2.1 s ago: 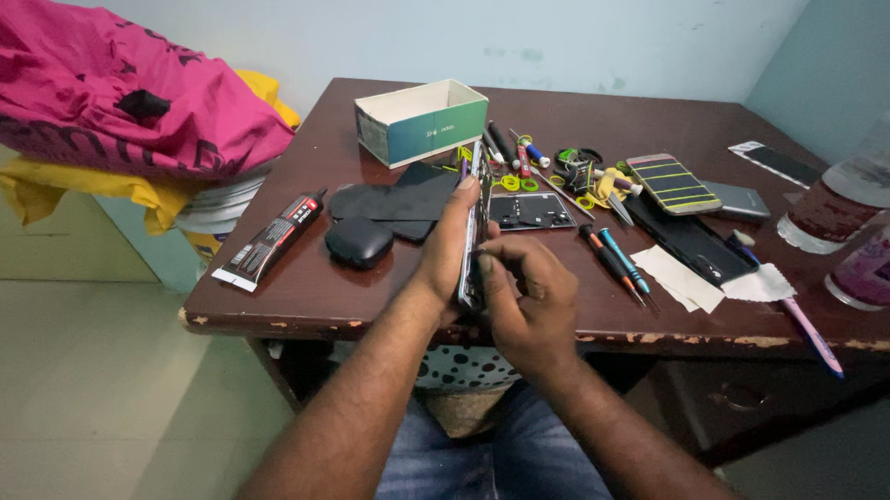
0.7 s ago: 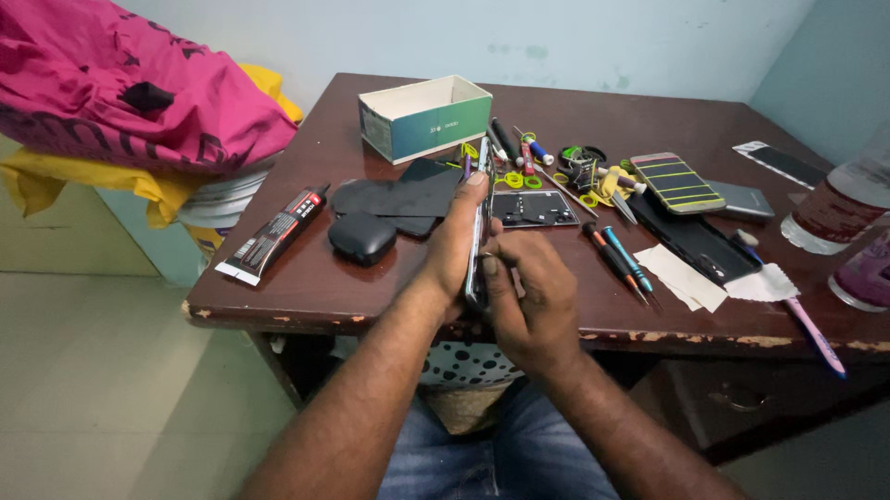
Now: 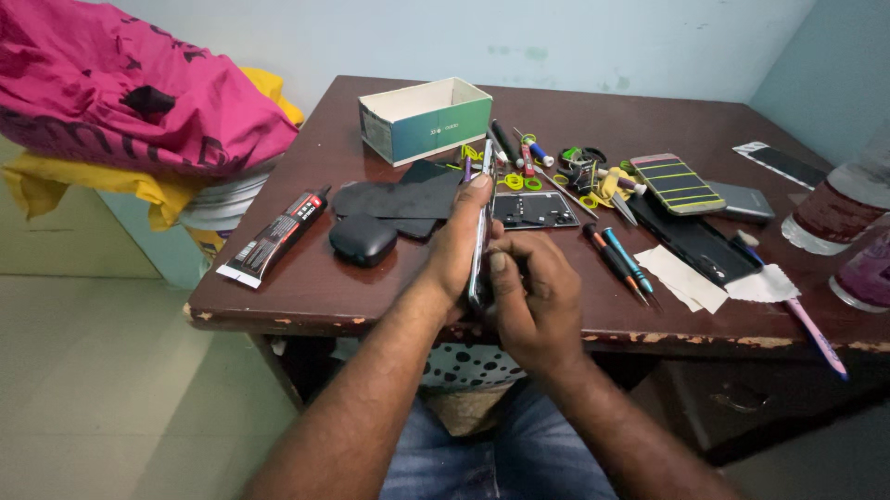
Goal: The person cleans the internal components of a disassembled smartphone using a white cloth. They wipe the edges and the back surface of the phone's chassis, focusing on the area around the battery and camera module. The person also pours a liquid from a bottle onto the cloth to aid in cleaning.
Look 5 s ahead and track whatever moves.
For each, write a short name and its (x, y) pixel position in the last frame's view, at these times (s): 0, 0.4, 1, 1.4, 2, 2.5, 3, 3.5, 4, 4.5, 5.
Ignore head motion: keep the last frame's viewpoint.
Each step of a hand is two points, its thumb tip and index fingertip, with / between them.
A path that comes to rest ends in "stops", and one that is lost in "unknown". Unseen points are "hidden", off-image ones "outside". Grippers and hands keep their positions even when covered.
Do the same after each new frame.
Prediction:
left hand: (473, 179)/(498, 223) (473, 177)/(499, 219) (474, 178)/(498, 209) (476, 176)/(499, 224) (476, 177)/(498, 226) (475, 179)/(500, 214) (472, 178)/(500, 215) (469, 181)/(497, 227) (471, 177)/(497, 220) (472, 175)/(498, 223) (474, 180)/(497, 192)

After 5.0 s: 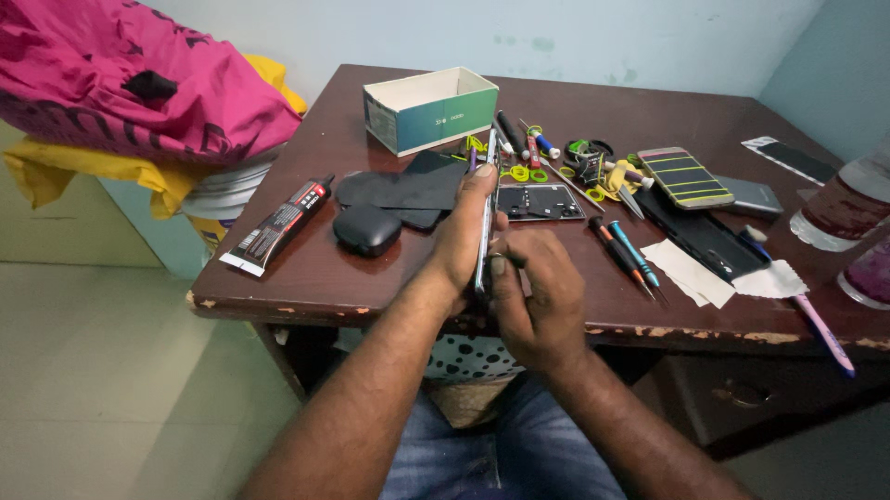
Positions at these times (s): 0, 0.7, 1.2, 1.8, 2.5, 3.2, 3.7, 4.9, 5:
opened smartphone chassis: (487, 218) (489, 217) (485, 217) (483, 217) (488, 220) (499, 230) (500, 231) (481, 218) (481, 218)
small metal blade: (496, 254) (499, 250) (495, 249) (492, 262) (535, 222) hidden hidden (504, 262) (504, 261)
left hand: (483, 170)/(504, 183) (481, 172)/(503, 221) (476, 168)/(506, 217) (472, 169)/(500, 218) (471, 168)/(520, 217) (478, 177)/(533, 190) (481, 177)/(537, 196) (466, 170)/(503, 216) (465, 170)/(502, 215)
right hand: (499, 258)/(498, 248) (501, 255)/(501, 244) (500, 256)/(500, 243) (494, 267)/(493, 255) (541, 230)/(547, 205) (592, 211)/(583, 218) (564, 204)/(557, 216) (500, 272)/(496, 258) (499, 269)/(495, 255)

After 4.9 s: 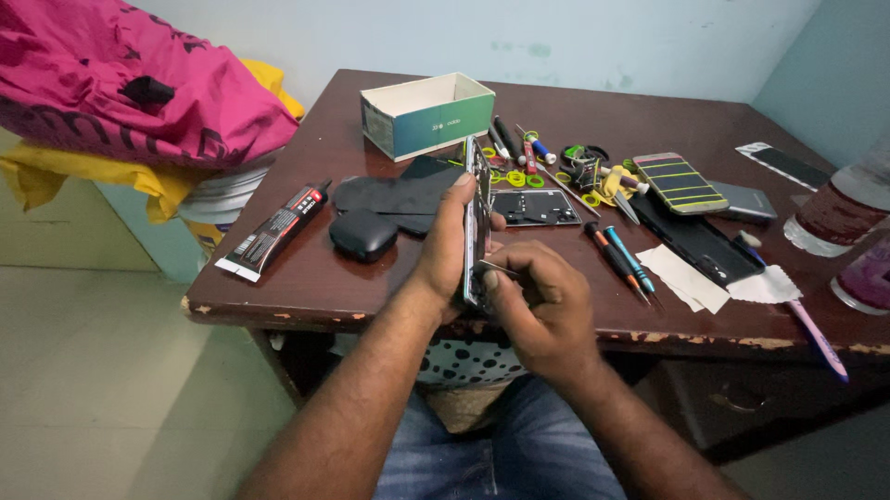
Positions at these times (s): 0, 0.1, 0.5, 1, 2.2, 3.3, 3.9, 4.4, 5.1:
small metal blade: (498, 268) (498, 267) (486, 274) (487, 279) (497, 268) (480, 275) (481, 276) (481, 277) (534, 248)
left hand: (460, 177)/(498, 223) (460, 178)/(496, 221) (478, 190)/(487, 201) (474, 188)/(494, 223) (476, 191)/(498, 223) (473, 193)/(491, 222) (474, 190)/(494, 222) (474, 194)/(498, 227) (476, 196)/(502, 228)
right hand: (494, 278)/(490, 264) (493, 276)/(489, 261) (491, 280)/(487, 270) (491, 283)/(488, 274) (497, 276)/(492, 248) (493, 281)/(485, 262) (491, 280)/(482, 264) (489, 281)/(481, 263) (543, 261)/(534, 234)

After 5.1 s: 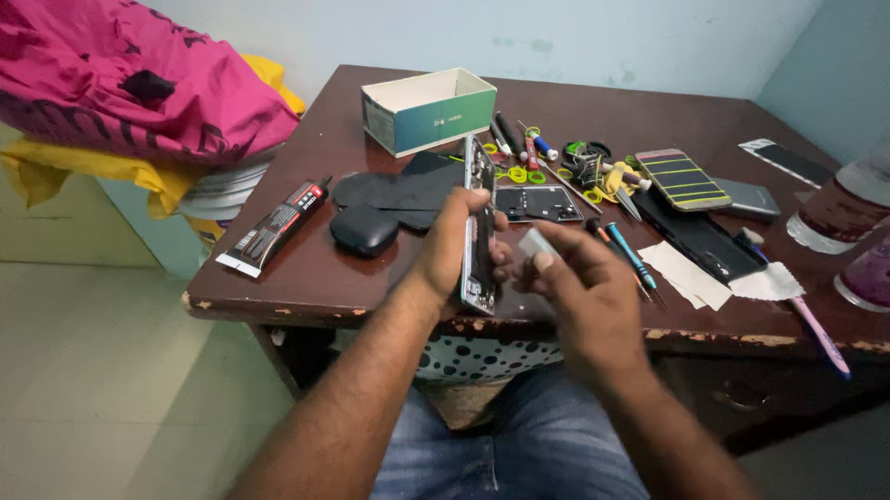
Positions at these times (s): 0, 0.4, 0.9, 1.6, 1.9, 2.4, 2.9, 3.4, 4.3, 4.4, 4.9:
small metal blade: (535, 246) (569, 218) (563, 237) (553, 260) (548, 270) (523, 272) (492, 274) (497, 288) (492, 284) (492, 283) (502, 286)
left hand: (476, 193)/(503, 225) (480, 197)/(534, 228) (480, 197)/(532, 226) (478, 193)/(527, 226) (477, 193)/(530, 223) (476, 192)/(534, 212) (485, 199)/(529, 221) stops
right hand: (545, 258)/(536, 231) (576, 232)/(569, 213) (574, 224)/(565, 230) (550, 227)/(544, 226) (561, 248)/(554, 235) (527, 284)/(512, 250) (500, 281)/(494, 271) (494, 300)/(488, 293) (501, 287)/(495, 279) (498, 285)/(493, 277) (494, 291)/(490, 285)

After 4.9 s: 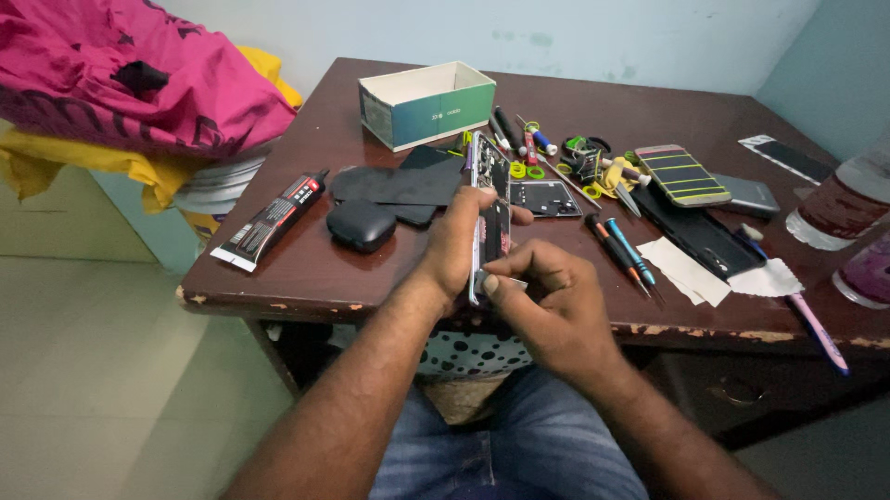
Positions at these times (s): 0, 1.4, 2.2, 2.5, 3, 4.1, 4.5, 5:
opened smartphone chassis: (489, 222) (489, 223) (487, 222) (486, 223) (483, 222) (474, 235) (501, 261) (494, 266)
small metal blade: (501, 281) (500, 279) (499, 280) (499, 280) (523, 263) (586, 259) stops
white cleaning cloth: (684, 271) (684, 271) (684, 271) (684, 271) (684, 271) (684, 271) (669, 268) (665, 252)
left hand: (483, 193)/(524, 217) (483, 190)/(524, 219) (479, 191)/(522, 218) (479, 192)/(521, 219) (472, 182)/(529, 208) (536, 245)/(500, 199) (528, 294)/(537, 211) (516, 300)/(527, 225)
right hand: (493, 286)/(489, 280) (492, 288)/(487, 281) (490, 287)/(485, 279) (490, 286)/(483, 280) (528, 271)/(515, 252) (632, 218)/(626, 205) (729, 267)/(730, 261) (719, 240)/(726, 234)

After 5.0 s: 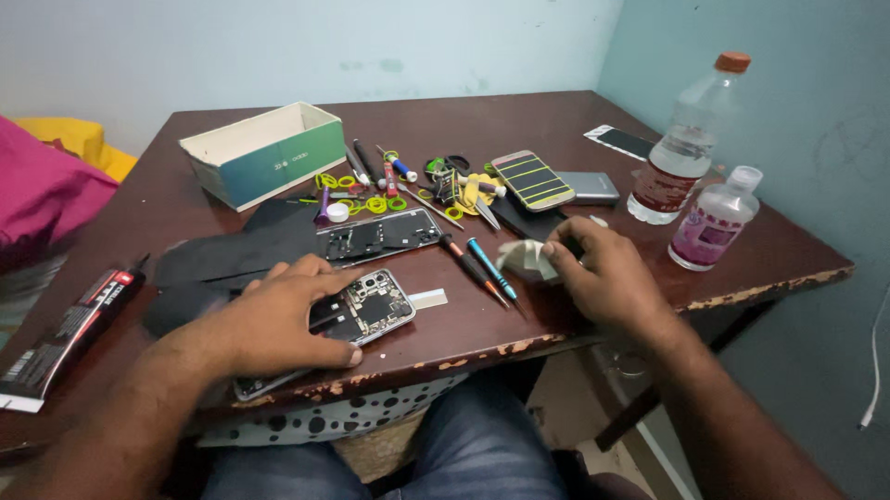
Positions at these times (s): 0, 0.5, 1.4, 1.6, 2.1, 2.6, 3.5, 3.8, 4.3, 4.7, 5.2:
opened smartphone chassis: (331, 328) (307, 334) stops
white cleaning cloth: (528, 258) (416, 386) (456, 379) (457, 387) (359, 359) (390, 432) (453, 422) (432, 431) (428, 436) stops
small bottle with pink label: (712, 224) (712, 224) (712, 224) (712, 224) (712, 224) (712, 224) (530, 312) (496, 304) (491, 307) (492, 311) (508, 338)
left hand: (355, 362)/(364, 272) (382, 417)/(376, 330) (366, 423)/(370, 396) (396, 466)/(361, 361) (276, 335)/(335, 292) (308, 368)/(316, 361) (386, 439)/(406, 385) (365, 460)/(389, 408) (338, 460)/(375, 419) (342, 456)/(372, 423) (346, 456)/(374, 414)
right hand: (548, 250)/(556, 241) (435, 371)/(435, 381) (481, 359)/(460, 367) (460, 397)/(442, 397) (393, 481)/(369, 451) (673, 249)/(802, 212) (509, 381)/(462, 325) (466, 372)/(404, 345) (443, 369)/(397, 343) (445, 373)/(399, 352) (472, 397)/(434, 337)

